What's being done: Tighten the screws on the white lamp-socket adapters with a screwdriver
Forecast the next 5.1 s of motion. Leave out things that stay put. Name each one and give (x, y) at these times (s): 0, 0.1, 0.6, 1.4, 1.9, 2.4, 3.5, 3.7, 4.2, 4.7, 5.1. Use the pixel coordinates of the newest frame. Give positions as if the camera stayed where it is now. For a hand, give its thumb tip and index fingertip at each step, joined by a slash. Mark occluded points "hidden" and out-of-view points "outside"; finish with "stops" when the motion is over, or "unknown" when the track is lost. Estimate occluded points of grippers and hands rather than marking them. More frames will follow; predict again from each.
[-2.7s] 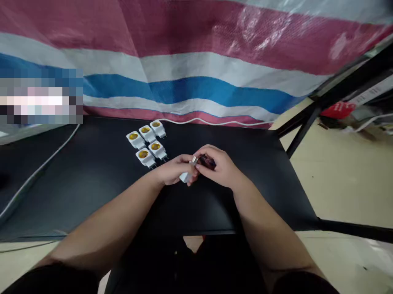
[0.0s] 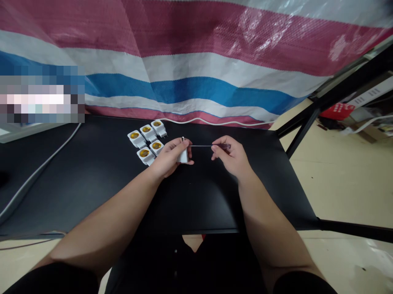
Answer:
white lamp-socket adapter: (182, 154) (183, 155) (182, 154) (183, 156) (181, 155) (181, 154) (179, 149) stops
left hand: (191, 140)/(191, 145) (195, 146)/(191, 149) (196, 152)/(190, 151) (196, 157)/(191, 154) (196, 156)/(190, 153) (195, 154)/(190, 152) (186, 142)/(187, 140) (181, 134)/(183, 139) (181, 135)/(184, 140) (191, 144)/(183, 144) (191, 145)/(183, 143)
right hand: (212, 146)/(214, 146) (213, 143)/(215, 152) (216, 142)/(215, 153) (214, 143)/(219, 156) (211, 147)/(217, 156) (209, 153)/(215, 155) (213, 149)/(213, 151) (212, 152)/(213, 152) (210, 154)/(212, 153) (209, 150)/(213, 157) (209, 149)/(213, 157)

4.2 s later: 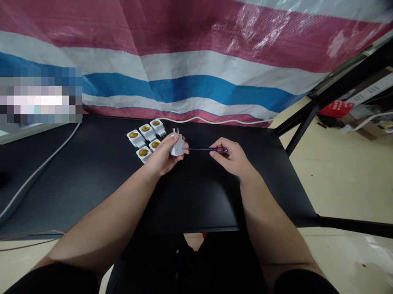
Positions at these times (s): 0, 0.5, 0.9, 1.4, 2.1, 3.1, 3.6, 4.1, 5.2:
left hand: (180, 133)/(183, 138) (190, 142)/(183, 143) (190, 143)/(182, 142) (190, 144)/(183, 143) (190, 143)/(183, 143) (193, 148)/(186, 145) (194, 148)/(187, 145) (185, 138)/(183, 139) (190, 143)/(184, 143)
right hand: (210, 153)/(211, 151) (208, 148)/(212, 156) (208, 147)/(212, 155) (211, 143)/(212, 155) (206, 151)/(212, 155) (208, 155)/(215, 157) (207, 156)/(213, 156) (209, 151)/(214, 153) (208, 149)/(211, 156)

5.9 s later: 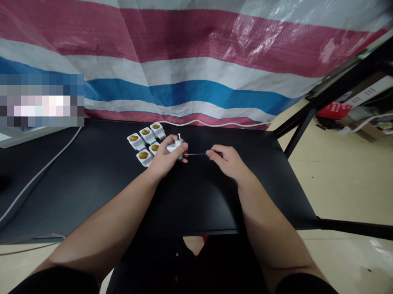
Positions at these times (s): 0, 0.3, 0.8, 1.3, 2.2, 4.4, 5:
white lamp-socket adapter: (176, 149) (177, 148) (176, 148) (177, 147) (174, 147) (177, 141) (169, 138)
left hand: (187, 143)/(182, 145) (188, 144)/(182, 146) (188, 144)/(183, 145) (190, 147)/(183, 145) (189, 146)/(181, 143) (182, 144)/(175, 132) (168, 143)/(168, 136)
right hand: (206, 151)/(212, 160) (205, 154)/(210, 155) (206, 151)/(214, 158) (205, 150)/(212, 162) (202, 160)/(209, 159) (206, 153)/(212, 155) (204, 158)/(209, 158)

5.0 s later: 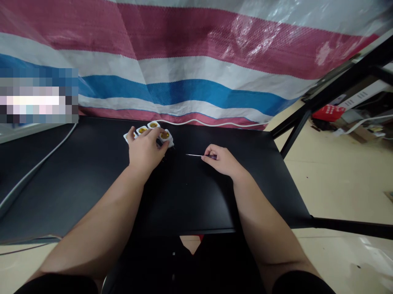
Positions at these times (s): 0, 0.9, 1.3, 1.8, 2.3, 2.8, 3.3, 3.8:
white lamp-socket adapter: (166, 138) (166, 143) (166, 144) (166, 144) (166, 145) (165, 147) hidden hidden
left hand: (166, 142)/(166, 136) (168, 147)/(163, 137) (167, 148)/(165, 138) (168, 148)/(166, 138) (167, 142)/(165, 137) (170, 143)/(173, 142) (169, 151)/(174, 151) (171, 154)/(175, 154)

